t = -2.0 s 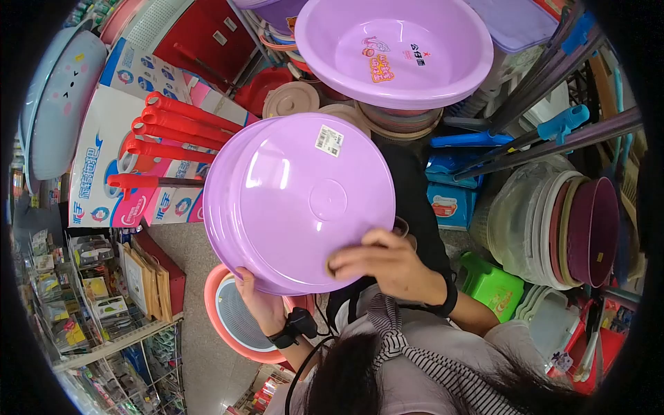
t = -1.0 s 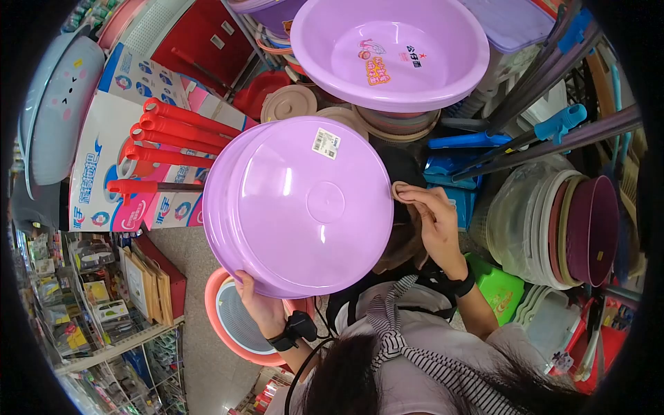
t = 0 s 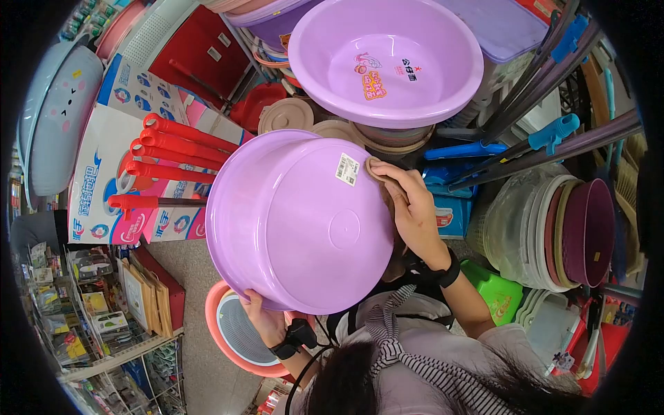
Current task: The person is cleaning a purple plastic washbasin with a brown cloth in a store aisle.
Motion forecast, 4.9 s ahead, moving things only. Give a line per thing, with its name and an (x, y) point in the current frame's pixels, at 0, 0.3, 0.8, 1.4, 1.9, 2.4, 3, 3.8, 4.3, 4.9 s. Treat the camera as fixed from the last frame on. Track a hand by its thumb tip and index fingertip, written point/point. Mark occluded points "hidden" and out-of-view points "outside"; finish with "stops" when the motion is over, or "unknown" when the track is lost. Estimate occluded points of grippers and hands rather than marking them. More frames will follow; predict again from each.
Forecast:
brown cloth: (380, 182) (361, 164) (315, 197) (331, 171) (350, 160) (411, 227) (409, 224) (405, 218) (363, 219) (354, 223)
left hand: (244, 289)/(241, 269) (247, 290)/(243, 269) (252, 294)/(249, 271) (254, 296)/(250, 272) (258, 298)/(253, 275) (250, 293)/(247, 272) (249, 283)/(251, 265) (250, 282)/(250, 263) (251, 284)/(252, 266) (254, 289)/(252, 268)
right hand: (391, 184)/(380, 168) (381, 187)/(366, 162) (348, 239)/(307, 220) (359, 211)/(323, 185) (359, 207)/(333, 185) (361, 250)/(332, 242) (375, 250)/(347, 242) (381, 240)/(352, 234) (386, 236)/(359, 225) (380, 235)/(355, 212)

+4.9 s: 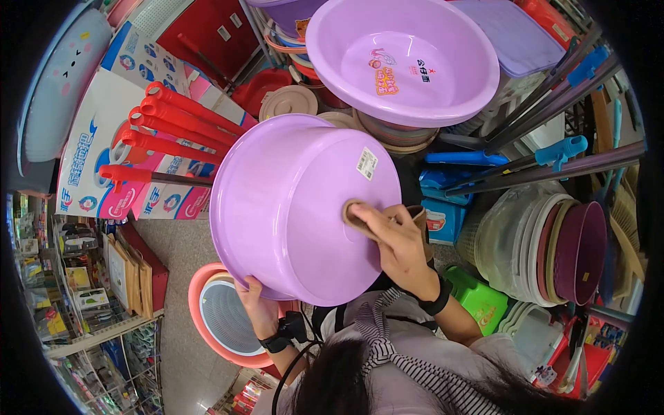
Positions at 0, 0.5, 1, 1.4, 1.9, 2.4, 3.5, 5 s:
brown cloth: (358, 218) (363, 217) (371, 208) (360, 216) (412, 224) (358, 206) (369, 214) (362, 205)
right hand: (382, 232)/(361, 207) (382, 233)/(362, 203) (388, 225)/(370, 190) (384, 232)/(359, 197) (390, 257)/(364, 228) (379, 235)/(358, 188) (390, 235)/(374, 195) (379, 222)/(364, 184)

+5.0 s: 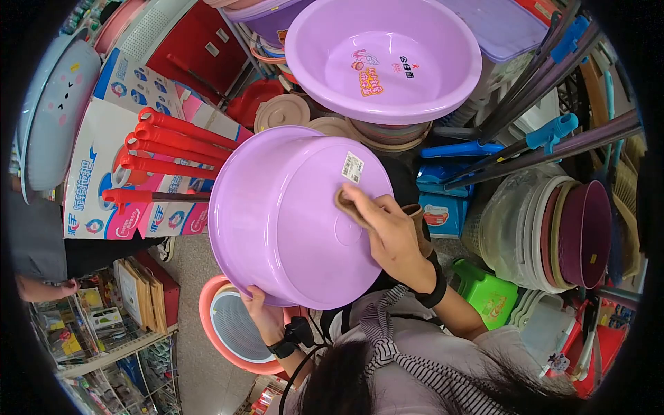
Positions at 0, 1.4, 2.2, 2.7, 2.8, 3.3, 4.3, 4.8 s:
brown cloth: (351, 207) (333, 200) (314, 201) (396, 225) (381, 244) (397, 231) (350, 178) (346, 164)
left hand: (247, 285)/(246, 267) (257, 294)/(253, 271) (256, 289)/(251, 267) (255, 292)/(251, 267) (257, 293)/(253, 268) (268, 303)/(257, 272) (256, 289)/(252, 268) (251, 283)/(251, 264)
right hand: (370, 223)/(350, 187) (366, 208)/(339, 164) (337, 222)/(311, 179) (367, 275)/(325, 275) (390, 230)/(358, 207) (367, 263)/(319, 252) (357, 178)/(331, 146) (347, 177)/(341, 142)

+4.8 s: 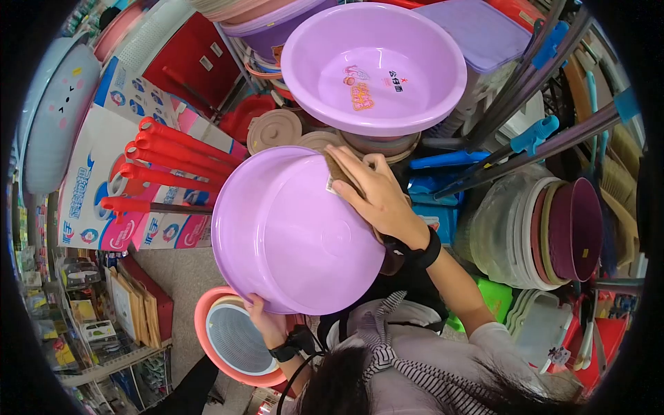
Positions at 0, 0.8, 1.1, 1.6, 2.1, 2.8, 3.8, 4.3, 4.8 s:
purple plastic washbasin: (299, 230) (293, 229) (294, 228) (294, 231) (296, 222) (288, 225) (288, 254) (254, 210) (265, 73)
brown cloth: (340, 174) (406, 232) (396, 242) (349, 178) (347, 220) (374, 257) (393, 209) (410, 263) (444, 284)
left hand: (249, 293)/(248, 275) (236, 282)/(245, 266) (236, 284)/(246, 268) (242, 302)/(240, 280) (250, 293)/(244, 270) (226, 284)/(231, 265) (237, 309)/(228, 288) (222, 313)/(214, 296) (287, 294)/(257, 283)
right hand: (341, 186)/(335, 153) (370, 260)/(359, 234) (350, 276)/(330, 262) (358, 189)/(347, 162) (334, 250)/(303, 221) (338, 312)/(314, 315) (368, 199)/(355, 174) (432, 217)/(409, 216) (497, 232)/(465, 205)

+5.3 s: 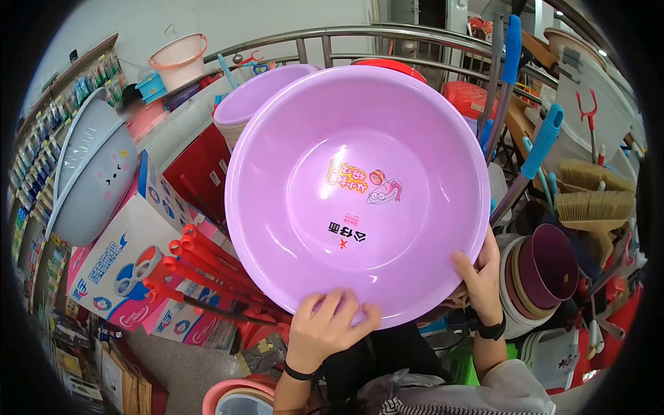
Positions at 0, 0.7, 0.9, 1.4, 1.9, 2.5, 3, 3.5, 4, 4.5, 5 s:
purple plastic washbasin: (358, 197) (354, 233) (340, 257) (243, 220) (286, 212) (247, 64) (258, 89) (264, 97) stops
brown cloth: (456, 299) (438, 310) (432, 312) (418, 319) (411, 328) (342, 180) (317, 170) (380, 134) (419, 278) (409, 260) (409, 261)
purple plastic washbasin: (360, 205) (360, 205) (360, 205) (360, 205) (360, 205) (360, 205) (360, 205) (360, 205) (359, 194) (362, 195) (357, 181)
left hand: (352, 306)/(363, 307) (278, 283)/(199, 236) (249, 283)/(214, 252) (237, 324)/(223, 311) (209, 340)/(192, 315) (197, 89)/(198, 85) (233, 106)/(231, 107) (252, 126)/(246, 121) (305, 199)/(293, 193) (304, 199)/(296, 193) (299, 201)/(289, 186)
right hand: (455, 251)/(469, 208) (455, 274)/(463, 252) (446, 285)/(452, 266) (419, 306)/(419, 272) (384, 276)/(387, 242) (292, 53)/(306, 42) (280, 103)/(288, 91) (379, 73)/(377, 71) (420, 223)/(427, 219) (408, 220)/(426, 217) (420, 217)/(432, 205)

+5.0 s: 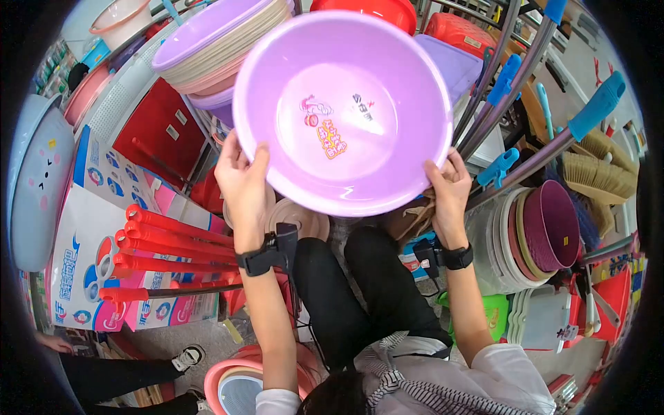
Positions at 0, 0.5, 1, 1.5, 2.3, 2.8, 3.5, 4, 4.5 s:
brown cloth: (413, 218) (474, 315) (473, 301) (424, 293) (439, 295) (439, 294) (397, 300) (396, 295) (392, 302)
purple plastic washbasin: (342, 114) (320, 271) (347, 317) (365, 308) (374, 304) (373, 305) (373, 303) (373, 303) (370, 313)
left hand: (262, 148)/(247, 129) (261, 380)/(232, 364) (292, 359)/(279, 347) (312, 338)/(302, 330) (317, 330)/(308, 329) (318, 332)/(308, 326) (319, 331)/(307, 325) (318, 333)/(307, 328) (314, 346)/(305, 343)
right hand: (427, 163)/(439, 148) (455, 319)/(453, 264) (503, 259)/(491, 252) (390, 302)/(370, 287) (381, 295)/(380, 290) (379, 280)/(378, 272) (328, 309)/(326, 301) (332, 301)/(322, 288) (365, 283)/(339, 270)

